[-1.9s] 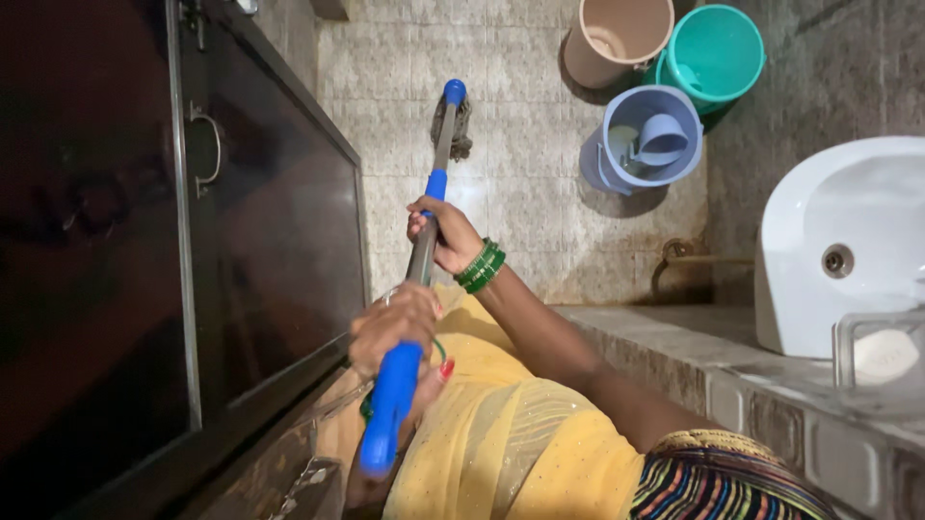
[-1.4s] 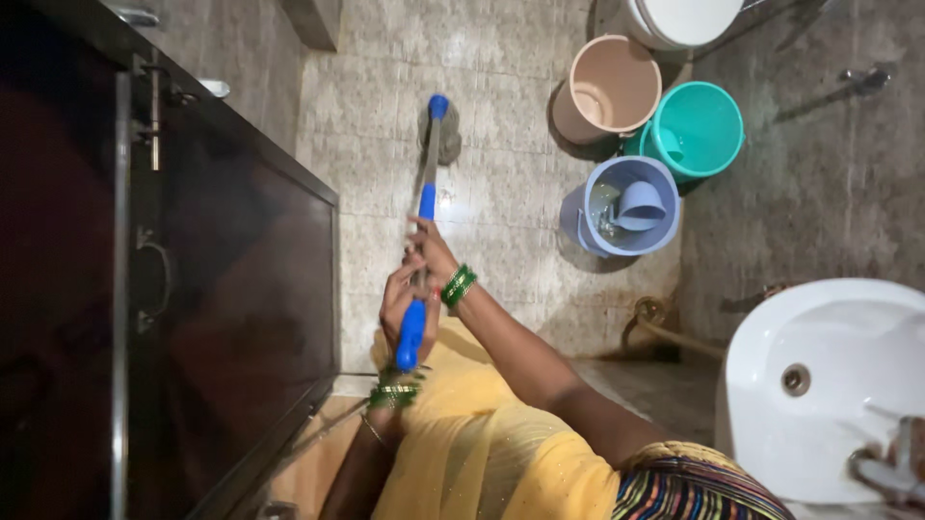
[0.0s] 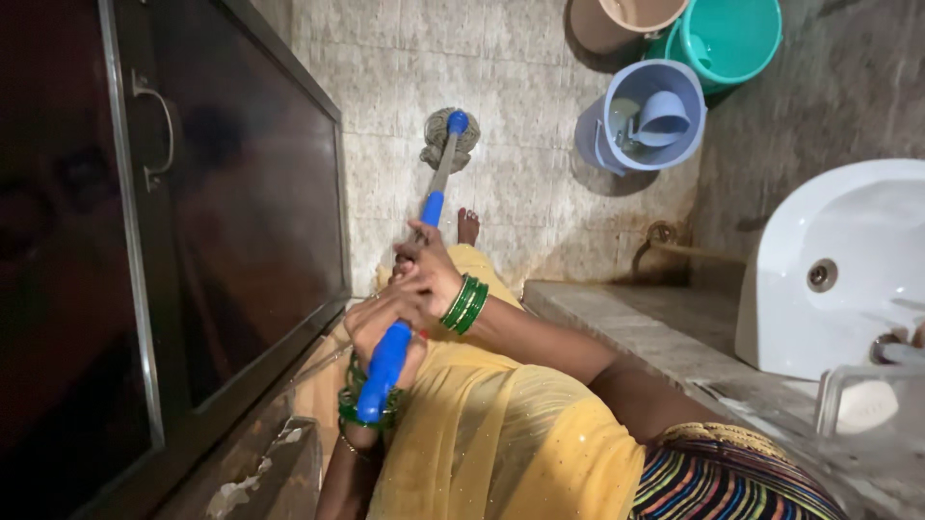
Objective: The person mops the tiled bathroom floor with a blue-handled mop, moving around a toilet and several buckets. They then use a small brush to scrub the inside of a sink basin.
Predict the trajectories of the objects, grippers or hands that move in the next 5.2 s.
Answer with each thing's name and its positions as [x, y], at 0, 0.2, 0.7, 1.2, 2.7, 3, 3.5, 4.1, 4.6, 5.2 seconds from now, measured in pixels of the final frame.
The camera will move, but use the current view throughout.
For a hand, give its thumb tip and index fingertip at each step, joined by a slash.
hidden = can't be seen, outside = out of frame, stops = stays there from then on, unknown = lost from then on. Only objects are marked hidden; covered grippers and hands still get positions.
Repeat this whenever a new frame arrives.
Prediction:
blue-handled string mop: [432, 208] [436, 157] outside [490, 78] [524, 94] [477, 192] [379, 254] [387, 112] [411, 107] [414, 282]
left hand: [417, 327]/[414, 323] [427, 254]/[419, 263] [511, 82]/[499, 55] [501, 210]/[485, 182] [502, 161]/[497, 158] [453, 288]/[446, 282] [386, 373]/[374, 375] [434, 203]/[420, 205] [453, 199]/[437, 197] [393, 439]/[375, 428]
right hand: [400, 252]/[408, 226] [402, 214]/[411, 189] [480, 28]/[478, 13] [482, 121]/[475, 106] [505, 112]/[488, 122] [450, 210]/[459, 187] [358, 291]/[365, 252] [380, 159]/[377, 134] [403, 138]/[403, 120] [396, 292]/[399, 270]

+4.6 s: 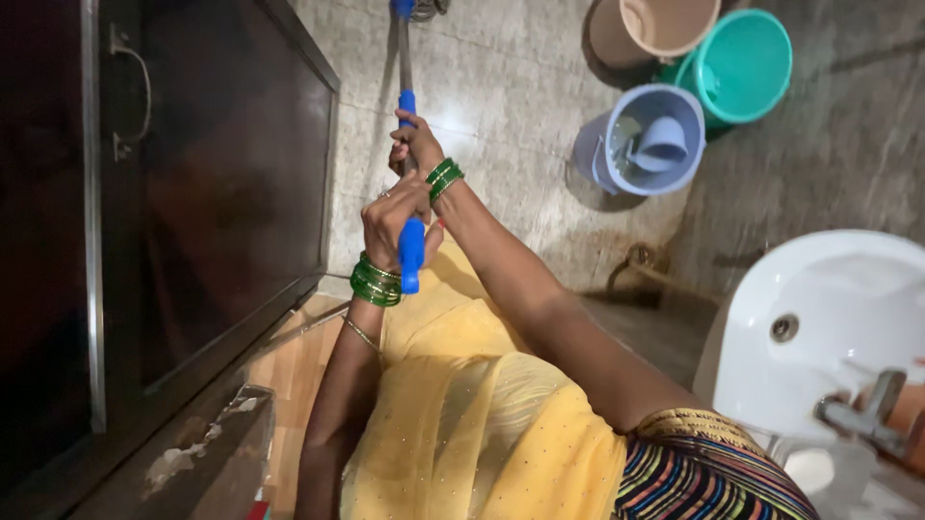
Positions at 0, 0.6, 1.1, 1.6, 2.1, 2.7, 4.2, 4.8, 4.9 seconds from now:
blue-handled string mop: [408, 108] [386, 296] [419, 182] [503, 48] [496, 168] [392, 366] [418, 367] [443, 309] [459, 283]
left hand: [438, 218]/[422, 214] [342, 468]/[325, 455] [409, 316]/[395, 308] [532, 169]/[517, 133] [486, 314]/[478, 270] outside outside/[386, 506] [439, 450]/[436, 437] [460, 428]/[453, 416]
right hand: [395, 133]/[398, 114] [367, 295]/[374, 271] [394, 212]/[400, 189] [482, 89]/[485, 68] [476, 184]/[487, 163] [380, 322]/[374, 324] [412, 350]/[418, 334] [425, 311]/[427, 284] [443, 286]/[447, 260]

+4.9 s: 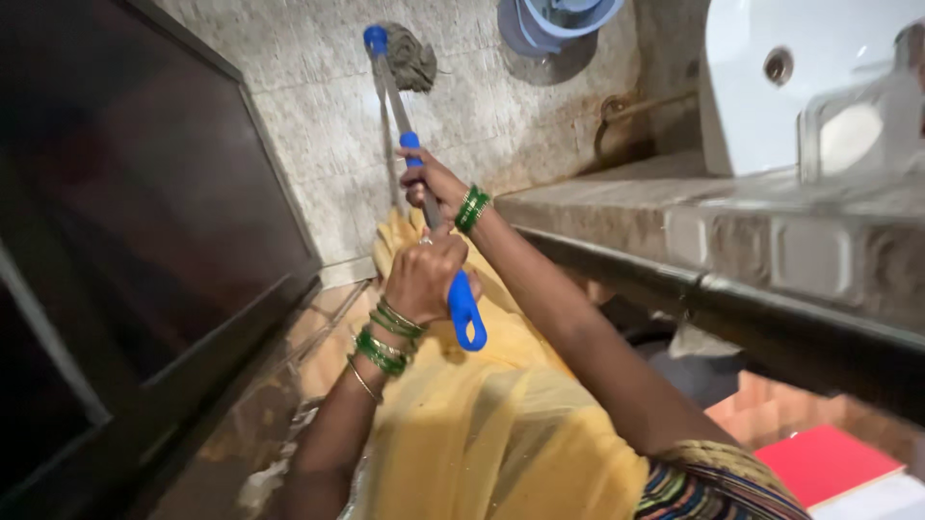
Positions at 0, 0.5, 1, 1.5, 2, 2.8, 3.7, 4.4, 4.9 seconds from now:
blue-handled string mop: [410, 149] [419, 120] [346, 159] [377, 151] [427, 143] [350, 161] [456, 112] [355, 146] [308, 72]
left hand: [468, 275]/[455, 267] [526, 219]/[487, 218] [443, 228]/[402, 242] [474, 223]/[432, 226] [451, 220]/[417, 228] [464, 227]/[428, 232] [512, 211]/[478, 201] [446, 206]/[413, 215] [389, 121]/[366, 114]
right hand: [408, 179]/[400, 153] [410, 145]/[404, 120] [330, 171]/[319, 152] [357, 159]/[350, 141] [414, 145]/[411, 129] [337, 179]/[326, 157] [451, 110]/[444, 103] [339, 140]/[326, 134] [303, 85]/[293, 67]

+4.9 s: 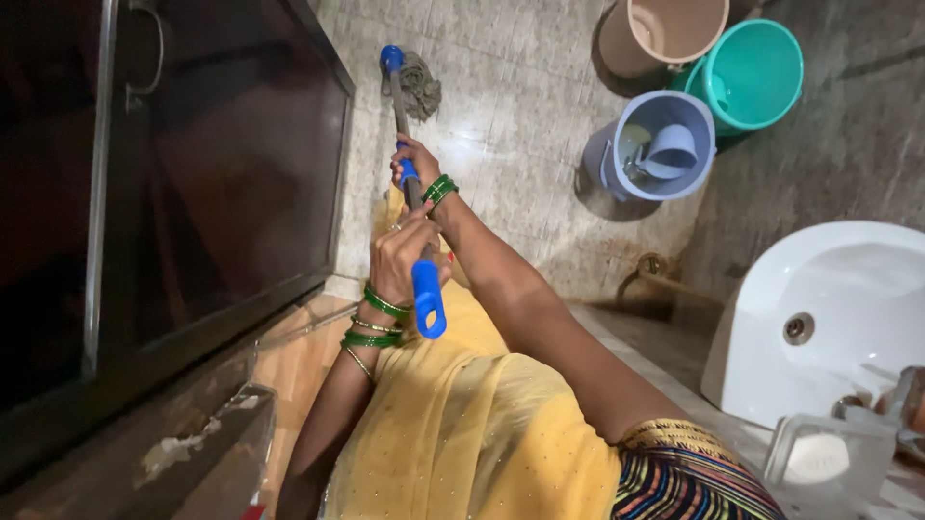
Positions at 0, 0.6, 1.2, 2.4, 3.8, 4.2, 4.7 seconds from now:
blue-handled string mop: [406, 162] outside outside outside outside outside outside
left hand: [447, 253]/[432, 240] [432, 15]/[411, 13] outside outside outside outside outside
right hand: [398, 154]/[398, 134] [397, 3]/outside outside outside outside outside outside

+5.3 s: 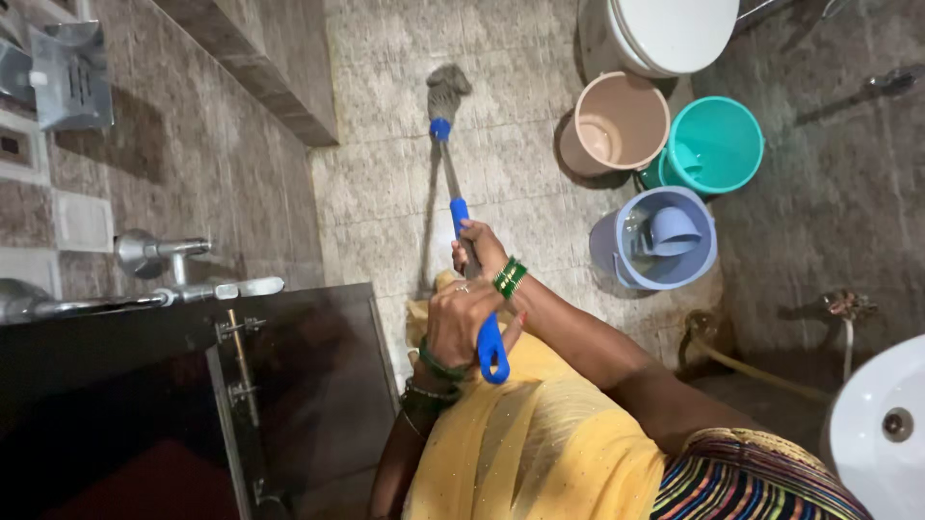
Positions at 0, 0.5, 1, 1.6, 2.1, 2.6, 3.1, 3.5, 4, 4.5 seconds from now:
blue-handled string mop: [460, 217] [455, 155] [468, 0] [484, 98] [487, 248] [477, 222] [470, 26] [477, 37] [488, 165] [466, 310]
left hand: [519, 316]/[497, 313] [516, 232]/[493, 233] [515, 56]/[503, 15] [524, 173]/[512, 166] [530, 348]/[511, 345] [530, 307]/[508, 316] [511, 71]/[502, 62] [532, 117]/[512, 98] [524, 241]/[517, 234] [526, 410]/[507, 420]
right hand: [462, 231]/[463, 221] [456, 204]/[450, 179] [458, 54]/[457, 37] [475, 139]/[472, 127] [474, 261]/[471, 245] [459, 251]/[458, 236] [460, 69]/[451, 62] [476, 69]/[469, 59] [478, 188]/[476, 173] [447, 311]/[443, 292]

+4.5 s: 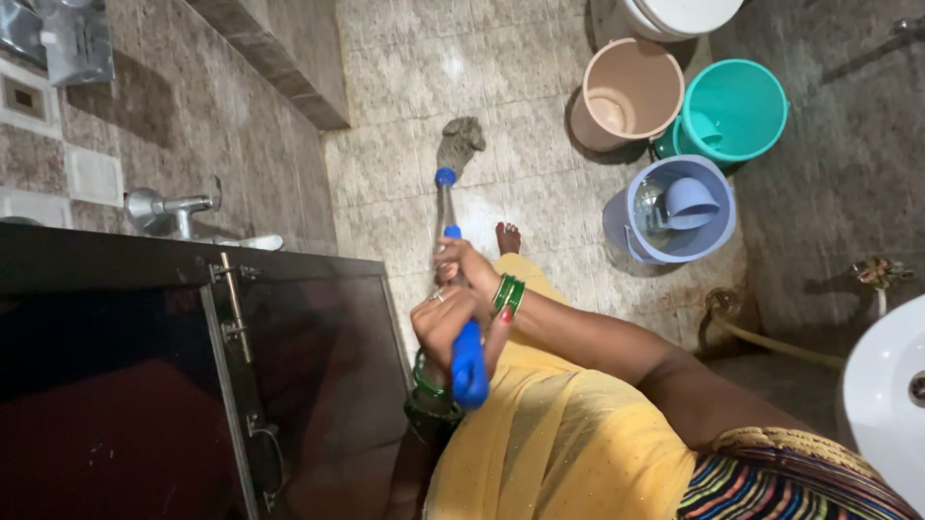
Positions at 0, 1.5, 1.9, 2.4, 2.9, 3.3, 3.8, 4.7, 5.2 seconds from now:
blue-handled string mop: [452, 238] outside [447, 73] [456, 228] [442, 228] [423, 83] outside [457, 201] [466, 231]
left hand: [497, 308]/[478, 318] [508, 34]/[491, 8] [514, 133]/[493, 135] [532, 313]/[509, 316] [523, 310]/[500, 315] [497, 129]/[483, 126] outside [527, 281]/[500, 284] [527, 302]/[505, 311]
right hand: [442, 254]/[439, 238] [441, 16]/[433, 13] [453, 113]/[445, 106] [461, 254]/[454, 237] [443, 271]/[439, 255] [437, 140]/[430, 128] outside [463, 226]/[456, 213] [476, 254]/[466, 245]

